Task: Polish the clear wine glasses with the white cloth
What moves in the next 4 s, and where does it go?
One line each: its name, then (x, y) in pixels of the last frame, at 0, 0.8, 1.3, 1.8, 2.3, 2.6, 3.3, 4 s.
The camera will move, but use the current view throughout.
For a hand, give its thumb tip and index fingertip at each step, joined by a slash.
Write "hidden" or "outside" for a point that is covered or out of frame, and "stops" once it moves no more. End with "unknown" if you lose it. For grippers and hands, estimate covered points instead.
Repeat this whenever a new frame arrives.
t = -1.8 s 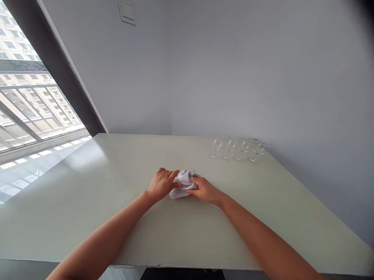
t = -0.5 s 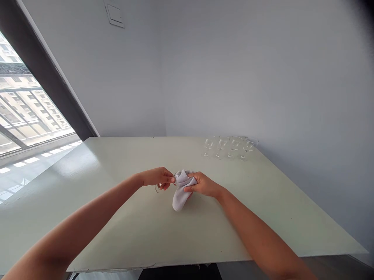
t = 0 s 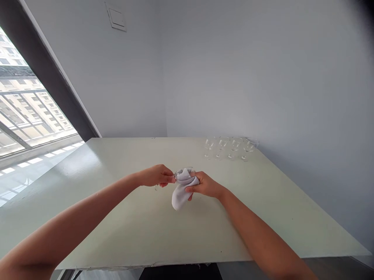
white cloth: (183, 188) (182, 179) (193, 168) (182, 170) (195, 165) (195, 167) (184, 182) (178, 181)
clear wine glass: (177, 177) (173, 181) (174, 177) (172, 177) (191, 165) (197, 159) (180, 164) (173, 166)
left hand: (176, 180)/(169, 186) (170, 182)/(163, 189) (171, 175)/(170, 186) (167, 181)/(165, 188) (184, 172)/(185, 158) (188, 169)/(189, 153) (186, 168)/(189, 167) (178, 162)/(181, 171)
right hand: (187, 191)/(179, 183) (187, 187)/(180, 191) (199, 174)/(187, 172) (178, 186)/(169, 179) (204, 159)/(199, 158) (200, 164)/(194, 165) (188, 172)/(183, 175) (180, 187)/(170, 186)

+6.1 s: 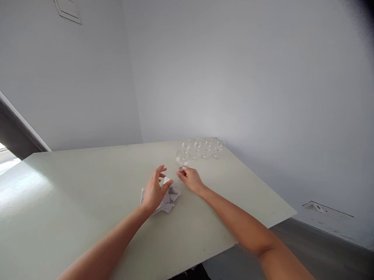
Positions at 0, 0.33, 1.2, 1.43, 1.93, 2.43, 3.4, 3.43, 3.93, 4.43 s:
white cloth: (166, 198) (167, 198) (166, 198) (162, 198) (164, 206) (168, 185) (146, 208) (145, 209) (128, 227) (175, 200)
clear wine glass: (182, 160) (231, 151) (229, 148) stops
left hand: (169, 180)/(164, 167) (166, 183)/(166, 179) (161, 178)/(162, 175) (153, 195)/(159, 184) (141, 184)/(146, 173) (180, 197)/(175, 177) unknown
right hand: (178, 173)/(178, 175) (224, 159)/(223, 162) (204, 168)/(203, 168) (176, 204)/(170, 201) (173, 236)/(164, 222) (190, 179)/(188, 182) (194, 176)/(193, 179) (196, 175)/(194, 178) (187, 198)/(183, 204) (168, 216)/(164, 195)

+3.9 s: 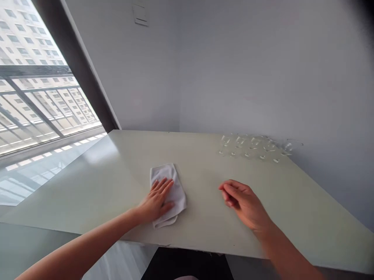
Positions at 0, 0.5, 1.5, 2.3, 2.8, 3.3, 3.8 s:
white cloth: (168, 194) (208, 186) (240, 203) (230, 209) stops
clear wine glass: (224, 144) (224, 144) (224, 144) (188, 151) (170, 151) (135, 136) (133, 136)
left hand: (171, 203)/(174, 183) (181, 168)/(179, 163) (183, 170)/(182, 166) (179, 163)/(178, 158) (173, 157)/(172, 154) (138, 140)/(137, 139) unknown
right hand: (225, 186)/(220, 190) (201, 198)/(198, 179) (231, 195)/(230, 191) (186, 160)/(185, 156) (175, 164)/(172, 153) (232, 166)/(231, 160) (233, 153)/(237, 148)

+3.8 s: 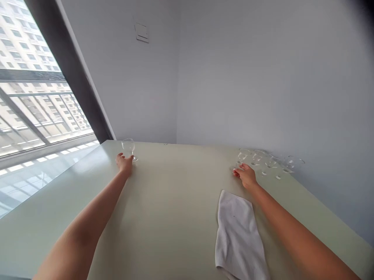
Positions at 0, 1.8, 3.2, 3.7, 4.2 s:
clear wine glass: (241, 159) (122, 155) stops
clear wine glass: (257, 159) (259, 162) (110, 169) stops
right hand: (235, 170)/(239, 163) (249, 175)/(253, 169) (236, 189)/(234, 181) (270, 185)/(273, 180) unknown

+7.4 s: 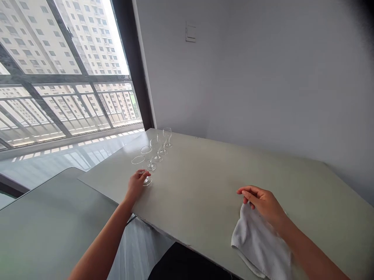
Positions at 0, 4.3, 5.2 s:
white cloth: (260, 244) (229, 198) (247, 169)
clear wine glass: (168, 136) (168, 136) (215, 165)
left hand: (148, 171)/(150, 175) (177, 135)/(174, 135) (211, 170)/(209, 164)
right hand: (243, 191)/(238, 192) (234, 186)/(232, 184) (247, 179)/(243, 166)

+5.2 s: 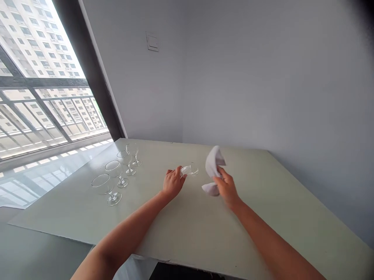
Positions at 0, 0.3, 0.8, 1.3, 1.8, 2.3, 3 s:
white cloth: (213, 168) (189, 179) (189, 192) (189, 187) (194, 187) (188, 190) (189, 191)
clear wine glass: (188, 170) (186, 170) (187, 178) (185, 174) (186, 175) (187, 179) (186, 179)
left hand: (184, 174)/(182, 169) (181, 175)/(179, 171) (184, 181)/(184, 178) (182, 178)/(182, 174) (182, 179)/(183, 175) (183, 183)/(183, 177) (184, 183)/(183, 177)
right hand: (213, 178)/(210, 166) (189, 181)/(184, 173) (188, 185)/(185, 183) (191, 182)/(187, 183) (194, 180)/(189, 174) (187, 190)/(183, 180) (189, 190)/(185, 180)

